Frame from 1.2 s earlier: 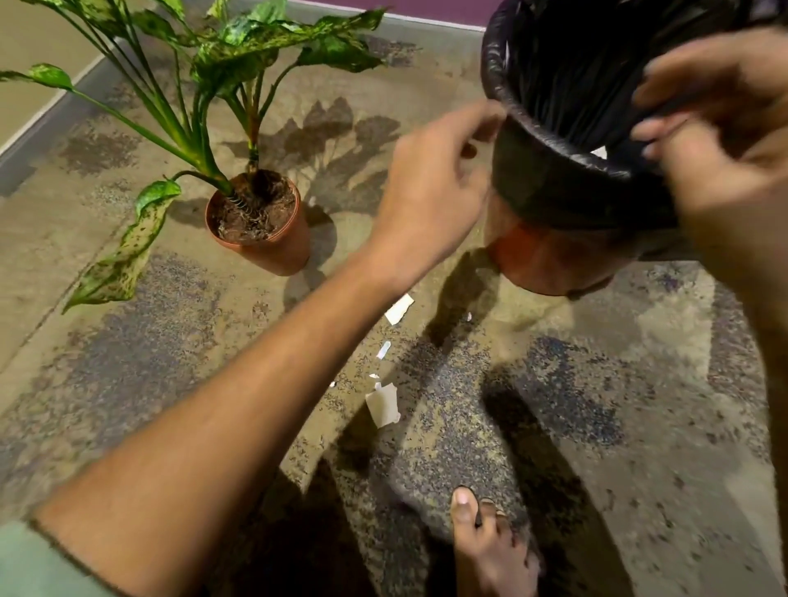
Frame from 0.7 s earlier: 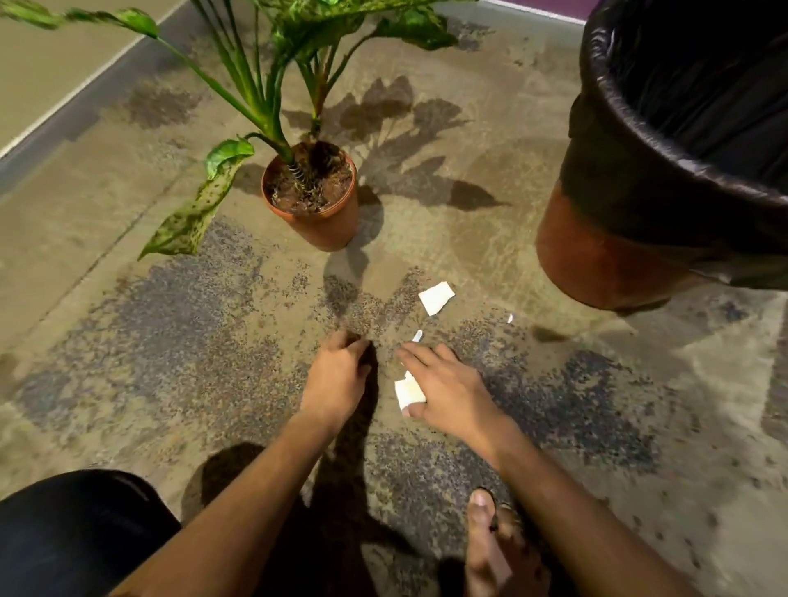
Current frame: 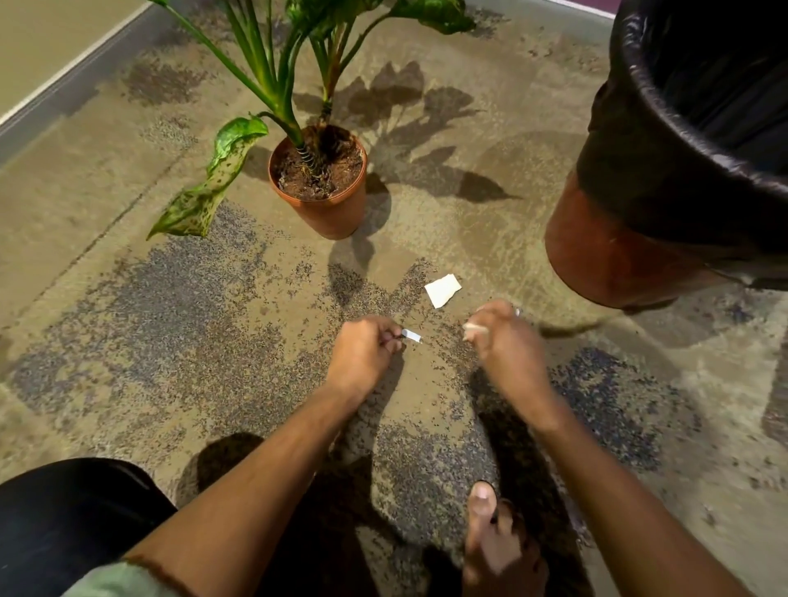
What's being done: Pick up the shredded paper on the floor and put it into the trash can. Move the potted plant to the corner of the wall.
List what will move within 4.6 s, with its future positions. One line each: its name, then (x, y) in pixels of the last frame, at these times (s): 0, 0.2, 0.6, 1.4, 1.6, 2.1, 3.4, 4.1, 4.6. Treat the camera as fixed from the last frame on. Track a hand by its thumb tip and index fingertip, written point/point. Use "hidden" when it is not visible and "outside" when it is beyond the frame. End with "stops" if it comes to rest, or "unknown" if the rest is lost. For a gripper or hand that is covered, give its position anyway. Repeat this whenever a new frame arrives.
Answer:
potted plant with variegated leaves: (310, 145) (310, 145) (310, 145) (310, 145) (310, 145) (310, 145) (310, 145) (310, 128) (312, 130)
large white paper scrap: (475, 329) (527, 312) (514, 318) (563, 231) (729, 109) hidden hidden hidden hidden
white paper scrap: (442, 291) (442, 291) (442, 291) (465, 275) (502, 164) hidden hidden hidden hidden
left hand: (392, 339)/(402, 335) (406, 333)/(418, 324) (407, 339)/(418, 331) (448, 292)/(460, 284) (485, 176)/(497, 183) (696, 36)/(757, 41) (288, 252)/(306, 248) (337, 232)/(303, 192) (280, 191)/(286, 189)
right hand: (472, 329)/(467, 327) (524, 312)/(516, 309) (519, 318)/(509, 309) (574, 225)/(558, 226) (734, 95)/(726, 96) outside (381, 242)/(380, 221) (333, 168)/(374, 143) (352, 90)/(339, 132)

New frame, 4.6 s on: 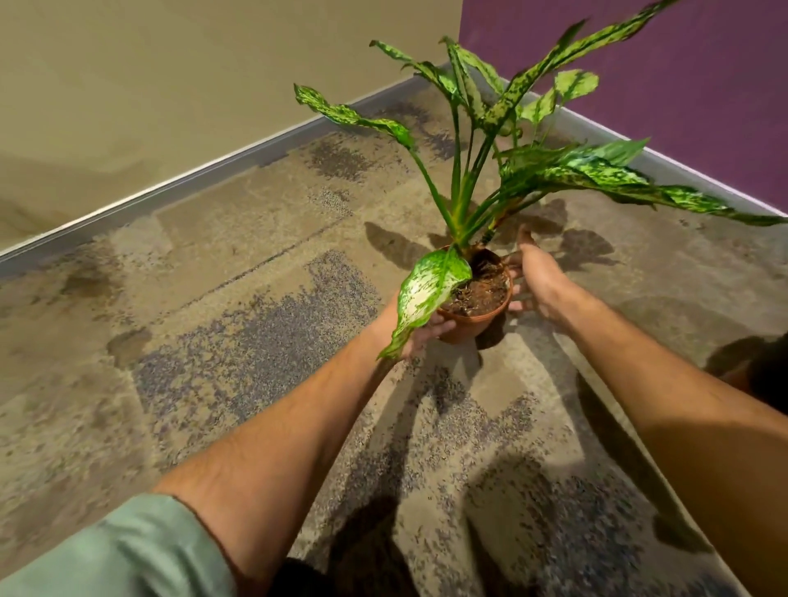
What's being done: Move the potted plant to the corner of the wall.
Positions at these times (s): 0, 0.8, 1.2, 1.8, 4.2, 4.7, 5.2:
potted plant with variegated leaves: (468, 249) outside hidden hidden (446, 77) (443, 69) (443, 28)

